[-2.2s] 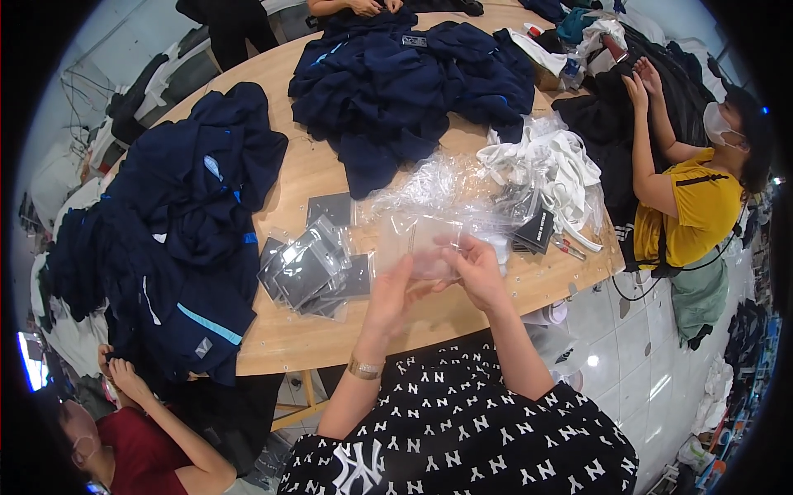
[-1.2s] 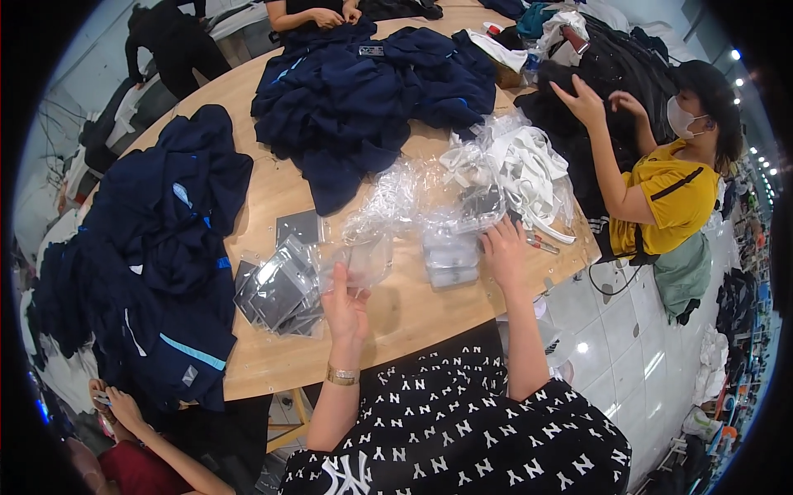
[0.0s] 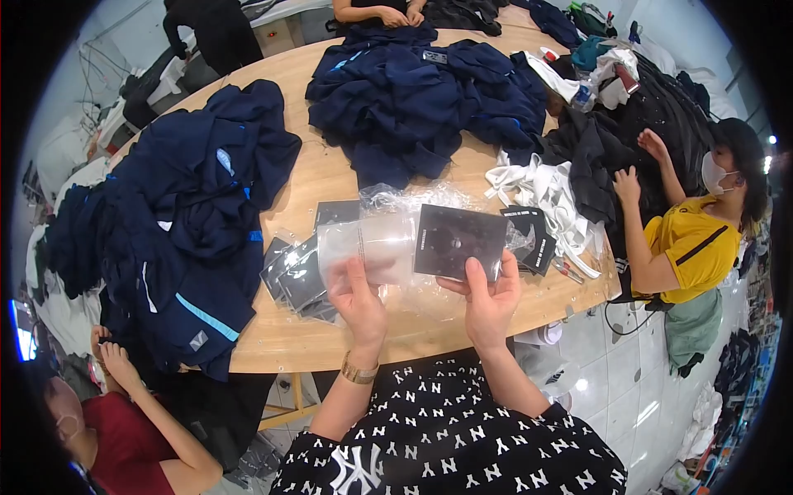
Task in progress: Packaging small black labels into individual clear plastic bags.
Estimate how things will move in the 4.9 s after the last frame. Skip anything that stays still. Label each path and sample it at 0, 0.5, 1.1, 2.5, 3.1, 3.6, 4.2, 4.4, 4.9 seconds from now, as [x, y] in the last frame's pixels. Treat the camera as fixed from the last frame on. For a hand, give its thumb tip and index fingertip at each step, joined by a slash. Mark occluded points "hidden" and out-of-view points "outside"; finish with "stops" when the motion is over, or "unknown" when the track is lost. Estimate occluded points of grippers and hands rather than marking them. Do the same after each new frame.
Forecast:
small clear plastic bag: [365, 251] [346, 243] [349, 229] [360, 212] [388, 211] [379, 207] [384, 226] [401, 236] [385, 235]
black card label: [460, 244] [419, 278] [412, 285] [418, 263] [444, 271] [439, 266] [421, 267] [420, 260] [394, 249]
left hand: [355, 260]/[367, 264] [371, 249]/[377, 236] [383, 238]/[392, 231] [398, 233]/[404, 224] [409, 242]/[423, 235] [405, 235]/[415, 225] [405, 240]/[409, 230] [422, 247]/[420, 237] [398, 236]/[395, 226]
right hand: [474, 261]/[486, 236] [453, 274]/[456, 244] [438, 289]/[431, 259] [442, 260]/[444, 230] [472, 255]/[463, 222] [474, 248]/[451, 222] [450, 248]/[451, 248] [442, 247]/[458, 238] [424, 274]/[433, 219]

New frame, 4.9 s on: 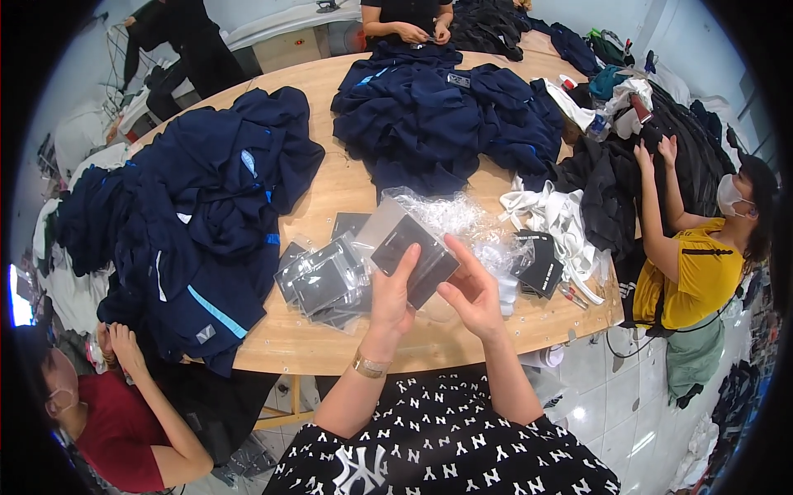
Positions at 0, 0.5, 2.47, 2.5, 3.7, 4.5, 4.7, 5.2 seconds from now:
small clear plastic bag: [404, 247] [401, 246] [402, 240] [402, 240] [399, 250] [385, 265] [386, 268] [328, 265]
black card label: [414, 260] [411, 254] [408, 247] [408, 247] [396, 249] [383, 265] [384, 268] [323, 264]
left hand: [416, 250]/[414, 240] [404, 244]/[408, 237] [421, 251]/[420, 242] [422, 253]/[421, 243] [434, 285]/[434, 276] [415, 305]/[417, 304] [406, 309]/[408, 304] [345, 274]/[352, 282]
right hand: [438, 287]/[451, 236] [444, 282]/[452, 245] [439, 279]/[449, 242] [439, 278]/[451, 242] [442, 265]/[443, 276] [420, 283]/[419, 292] [426, 276]/[425, 296] [429, 310]/[434, 284]

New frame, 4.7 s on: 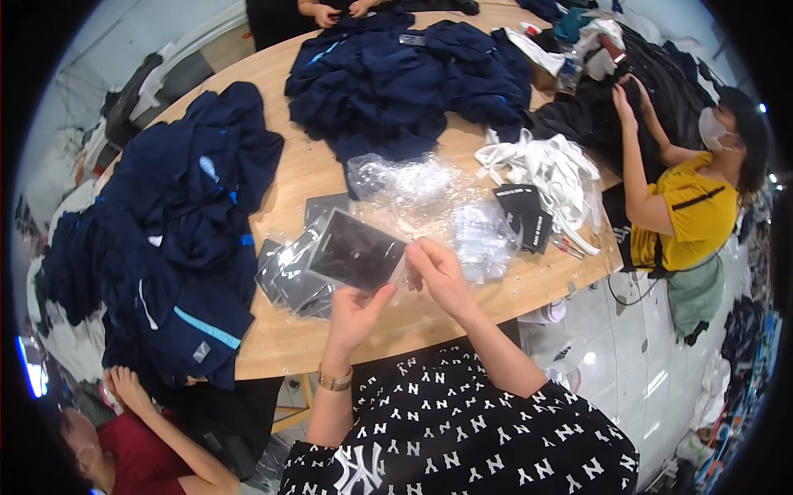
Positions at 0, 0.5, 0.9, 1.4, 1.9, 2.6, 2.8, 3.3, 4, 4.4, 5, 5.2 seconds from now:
small clear plastic bag: [359, 252] [301, 258] stops
black card label: [357, 252] [295, 259] stops
large crumpled clear plastic wrap: [428, 204] [428, 204] [435, 179] [481, 131] [470, 181] stops
small clear plastic bag: hidden hidden hidden hidden hidden [448, 237] [443, 242] [409, 251] [403, 263] [398, 267] [411, 261] [413, 247]
left hand: [391, 290]/[392, 284] [322, 264]/[332, 270] [322, 265]/[350, 272] [344, 270]/[361, 274] [439, 266]/[435, 256] [443, 270]/[437, 269] [428, 269]/[426, 265] [404, 259]/[400, 269] [396, 268]/[401, 279] [404, 271]/[399, 280] [422, 287]/[410, 292] [416, 287]/[414, 295]
right hand: [405, 252]/[408, 273] [415, 287]/[415, 258] [504, 174]/[487, 149] [530, 119]/[517, 90] [543, 242]/[579, 215] [482, 275]/[495, 253] [449, 274]/[460, 248] [432, 266]/[432, 263] [409, 276]/[406, 274] [412, 274]/[412, 270] [433, 272]/[425, 255] [445, 252]/[435, 239]

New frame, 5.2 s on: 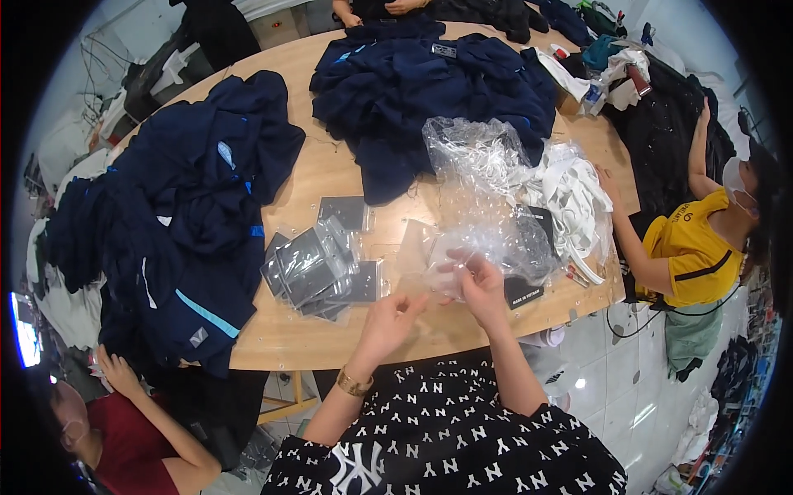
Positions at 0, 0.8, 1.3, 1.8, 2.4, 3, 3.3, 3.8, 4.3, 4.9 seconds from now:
large crumpled clear plastic wrap: [487, 198] [520, 166] [513, 112] [537, 165] [548, 188] stops
small clear plastic bag: [428, 260] [353, 273] [345, 275] [353, 273] [363, 267] [334, 372] [392, 437] [409, 424] stops
left hand: [425, 300]/[422, 306] [346, 277]/[351, 279] [339, 278]/[342, 279] [344, 275]/[348, 276] [349, 273]/[352, 269] [347, 360]/[359, 382] outside [385, 462]/[405, 481] [389, 468]/[410, 487] [386, 475]/[395, 490]
right hand: [457, 269]/[449, 254] [512, 195]/[521, 124] [515, 130]/[508, 123] [566, 187]/[545, 174] [531, 295]/[562, 272] [680, 476]/[652, 473] [666, 474]/[640, 475] [685, 489]/[643, 477] outside outside

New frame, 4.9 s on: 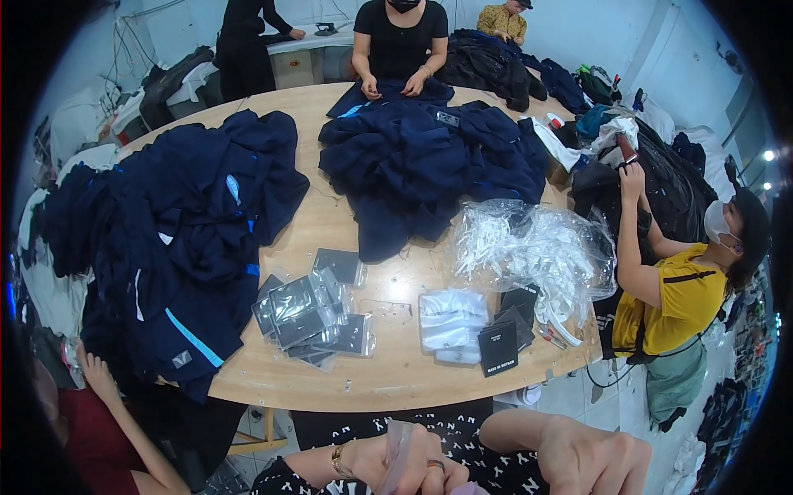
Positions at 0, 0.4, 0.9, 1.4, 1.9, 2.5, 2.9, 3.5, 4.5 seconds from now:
small clear plastic bag: [395, 455] [392, 469] [339, 458] [323, 464] [342, 480] [367, 307] [351, 290] [359, 297] [351, 298]
black card label: [498, 348] [498, 348] [498, 348] [500, 349] [496, 342] [499, 339] [455, 302] [411, 336] [415, 335]
left hand: outside outside outside outside outside [354, 313]/[365, 310] [354, 302]/[357, 297] [369, 314]/[375, 311] [360, 314]/[364, 308]
right hand: outside outside [488, 346]/[486, 355] [496, 373]/[525, 357] [488, 365]/[510, 341] [510, 358]/[519, 342] [488, 307]/[476, 305] [434, 336]/[423, 325] [428, 334]/[448, 304]

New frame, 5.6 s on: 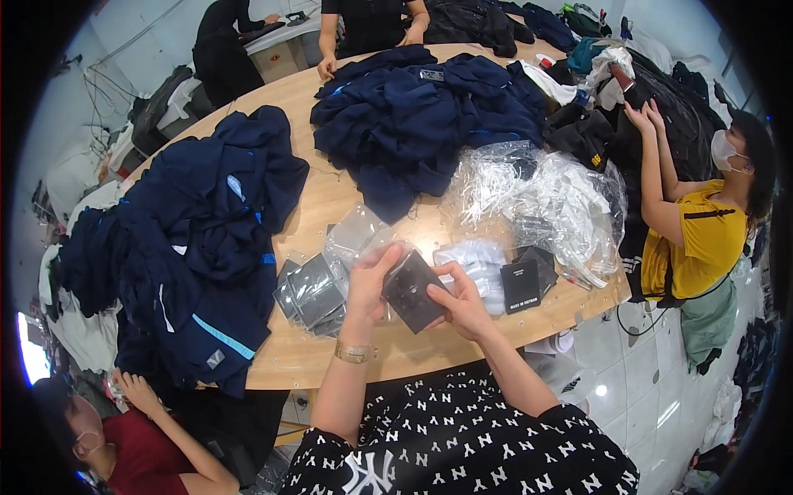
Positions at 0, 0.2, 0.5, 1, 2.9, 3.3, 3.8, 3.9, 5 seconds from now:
black card label: [416, 291] [414, 285] [415, 283] [416, 285] [407, 271] [399, 270] [387, 265] [392, 264] [379, 259]
left hand: [395, 249]/[400, 246] [396, 247]/[399, 244] [395, 244]/[398, 242] [405, 248]/[403, 245] [392, 250]/[398, 241] [380, 245]/[387, 240] [379, 250]/[382, 244] [386, 249]/[388, 245] [381, 253]/[395, 256]
right hand: [430, 287]/[432, 277] [424, 282]/[427, 272] [425, 279]/[427, 268] [427, 279]/[428, 267] [431, 236]/[432, 210] [415, 294]/[414, 238] [415, 289]/[408, 244] [419, 286]/[412, 240] [409, 271]/[409, 239]

